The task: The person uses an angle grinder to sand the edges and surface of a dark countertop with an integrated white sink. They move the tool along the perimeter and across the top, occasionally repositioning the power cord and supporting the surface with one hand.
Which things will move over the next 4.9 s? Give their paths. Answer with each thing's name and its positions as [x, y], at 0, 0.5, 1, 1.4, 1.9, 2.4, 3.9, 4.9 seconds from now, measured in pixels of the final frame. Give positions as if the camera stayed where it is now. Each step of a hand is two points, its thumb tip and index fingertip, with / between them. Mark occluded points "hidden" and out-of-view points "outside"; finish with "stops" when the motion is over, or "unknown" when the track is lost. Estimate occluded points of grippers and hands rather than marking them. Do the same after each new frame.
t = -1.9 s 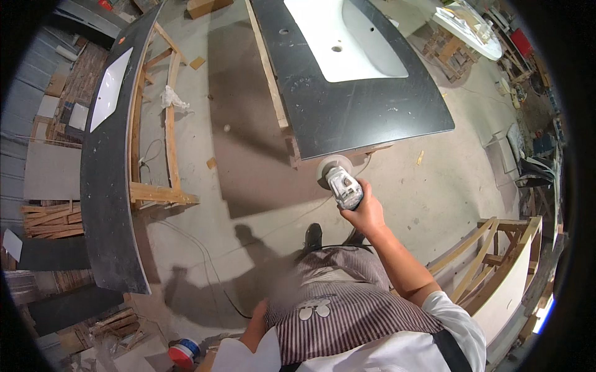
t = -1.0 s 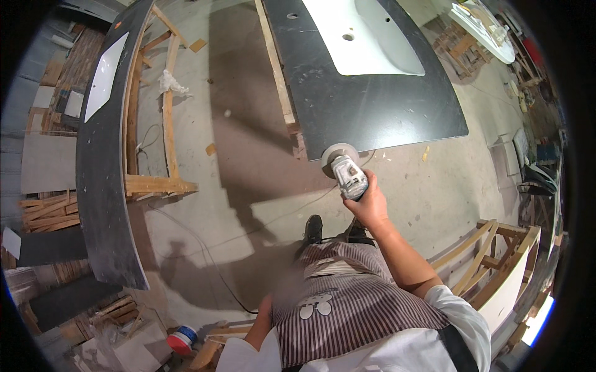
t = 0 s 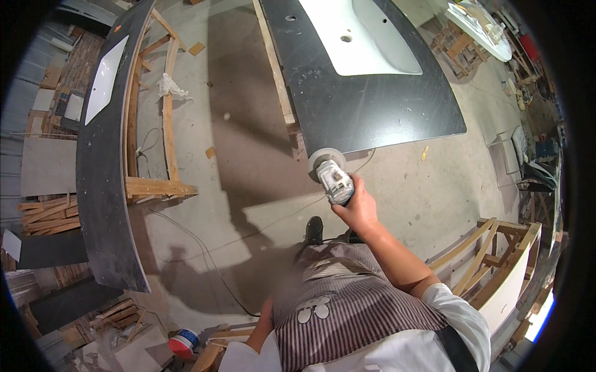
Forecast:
angle grinder: [334, 180] [353, 176] [400, 166] [375, 173] [333, 183] [386, 170] [444, 162] [439, 153]
black power cord: [333, 240] [337, 241] [225, 281] [226, 284] [229, 290] [220, 266] [360, 217] [316, 209]
left hand: [276, 295]/[282, 295] [271, 291]/[278, 293] [269, 290]/[271, 293] [270, 293]/[274, 295] [270, 294]/[273, 294] [264, 284]/[263, 283] [311, 254]/[305, 259] [275, 227]/[270, 229]
right hand: [336, 205]/[351, 175] [347, 197]/[368, 175] [387, 179]/[410, 173] [368, 192]/[390, 173] [333, 207]/[348, 178] [375, 186]/[398, 174] [438, 171]/[449, 168] [432, 164]/[443, 164]

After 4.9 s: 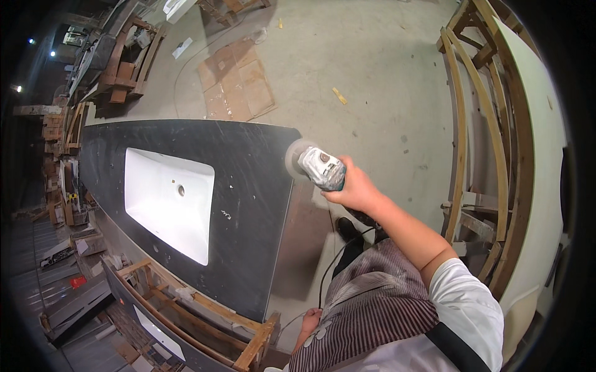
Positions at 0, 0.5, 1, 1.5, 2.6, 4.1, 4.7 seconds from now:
angle grinder: [320, 167] [313, 212] [333, 136] [316, 216] [364, 99] [294, 43] [233, 347]
black power cord: [331, 265] [328, 273] [335, 262] [332, 279] [362, 197] [403, 315] [353, 347]
left hand: [320, 310]/[320, 312] [319, 309]/[320, 310] [324, 311]/[325, 313] [326, 308]/[327, 311] [339, 275]/[337, 278] outside outside
right hand: [326, 194]/[339, 160] [325, 233]/[327, 199] [335, 161]/[350, 132] [333, 232]/[329, 201] [367, 124]/[370, 89] outside/[228, 24] [200, 359]/[190, 354]

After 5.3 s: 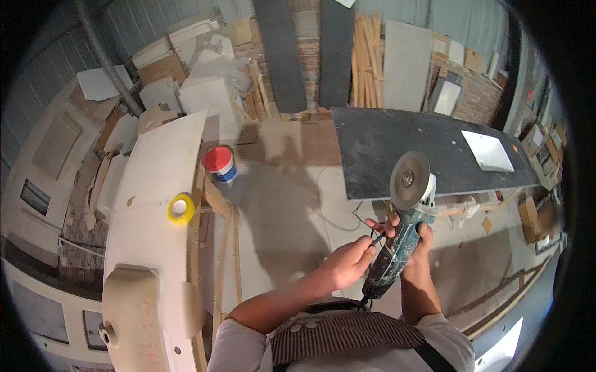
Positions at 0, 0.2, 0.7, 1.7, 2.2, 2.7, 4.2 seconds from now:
angle grinder: [402, 232] [380, 181] [444, 142] [315, 74] [242, 58] [246, 71] outside
black power cord: [374, 242] [340, 196] [309, 122] [318, 74] [309, 33] [302, 28] [330, 320]
left hand: [373, 250]/[368, 249] [339, 221]/[338, 222] [267, 137]/[265, 135] [325, 88]/[323, 101] [354, 48]/[360, 51] [331, 26]/[335, 31] [414, 322]/[403, 318]
right hand: [426, 225]/[398, 208] [408, 160]/[381, 150] [469, 119]/[466, 98] [324, 43]/[354, 42] [244, 34]/[262, 30] [235, 44]/[256, 49] outside

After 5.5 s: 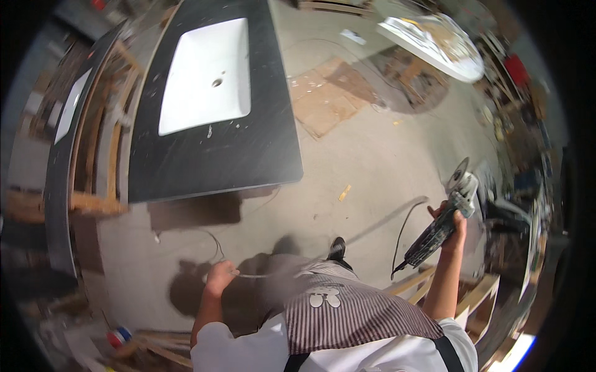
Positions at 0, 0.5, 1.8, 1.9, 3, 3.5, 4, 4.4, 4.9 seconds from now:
angle grinder: [445, 219] [359, 192] [330, 190] [330, 190] [333, 188] [328, 189] [331, 184] [331, 171] [332, 159]
black power cord: [359, 236] [286, 270] [245, 227] stops
dark countertop with white sink: [210, 86] [210, 86] [209, 108] [209, 108] [207, 110] stops
left hand: [238, 273]/[232, 271] [277, 283]/[271, 279] [267, 176]/[268, 180] [267, 176]/[269, 180] [264, 178]/[265, 181] [263, 178]/[264, 185] stops
right hand: [458, 212]/[449, 199] [358, 213]/[368, 181] [341, 209]/[340, 175] [341, 209]/[340, 176] [340, 208]/[342, 175] [337, 208]/[337, 175] [336, 202]/[337, 170] [336, 189]/[334, 159] [336, 179]/[337, 147]

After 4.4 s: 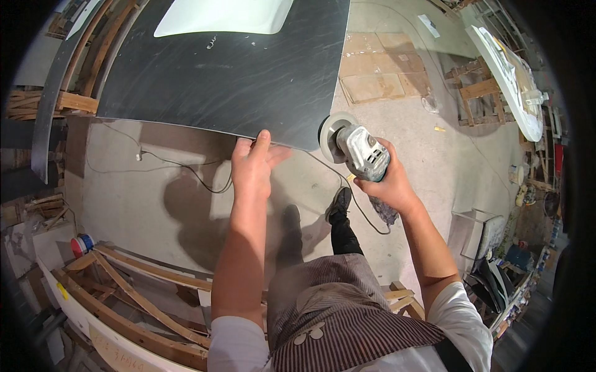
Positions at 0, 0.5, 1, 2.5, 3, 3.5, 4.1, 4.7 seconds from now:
angle grinder: [362, 153] [370, 139] [345, 180] [362, 137] [356, 156] [360, 149] [360, 123] [369, 148]
left hand: [266, 128]/[263, 138] [263, 129]/[262, 138] [269, 128]/[267, 138] [257, 138]/[260, 147] [256, 138]/[255, 146] [256, 137]/[254, 142] [254, 141]/[254, 141] [266, 150]/[265, 155]
right hand: [358, 180]/[372, 140] [364, 168]/[382, 127] [347, 213]/[366, 166] [360, 163]/[369, 125] [359, 184]/[363, 140] [361, 177]/[366, 135] [360, 149]/[367, 111] [362, 173]/[377, 137]

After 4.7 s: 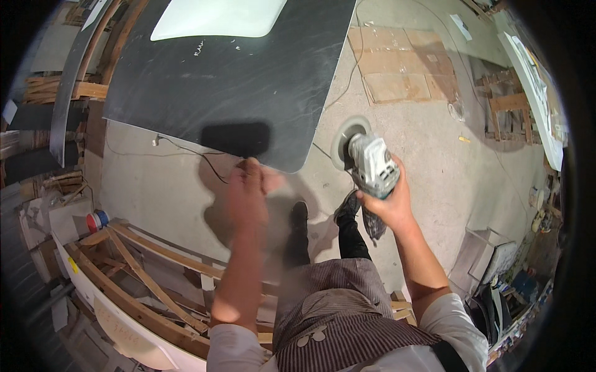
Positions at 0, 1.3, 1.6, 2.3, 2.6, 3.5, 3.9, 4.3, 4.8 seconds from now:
angle grinder: [372, 166] [320, 220] [309, 220] [297, 213] [299, 209] [297, 204] [283, 211] [271, 197] [267, 190]
dark countertop with white sink: [223, 26] outside outside outside outside outside outside stops
left hand: [259, 160]/[260, 163] [261, 80]/[268, 49] [278, 70]/[302, 44] [294, 69]/[320, 45] unknown
right hand: [360, 193]/[384, 153] [311, 250]/[339, 210] [286, 245]/[328, 220] [269, 235]/[316, 220] [272, 234]/[319, 216] [268, 227]/[315, 214] [253, 226]/[302, 218] [240, 209]/[289, 207] [234, 200]/[283, 201]

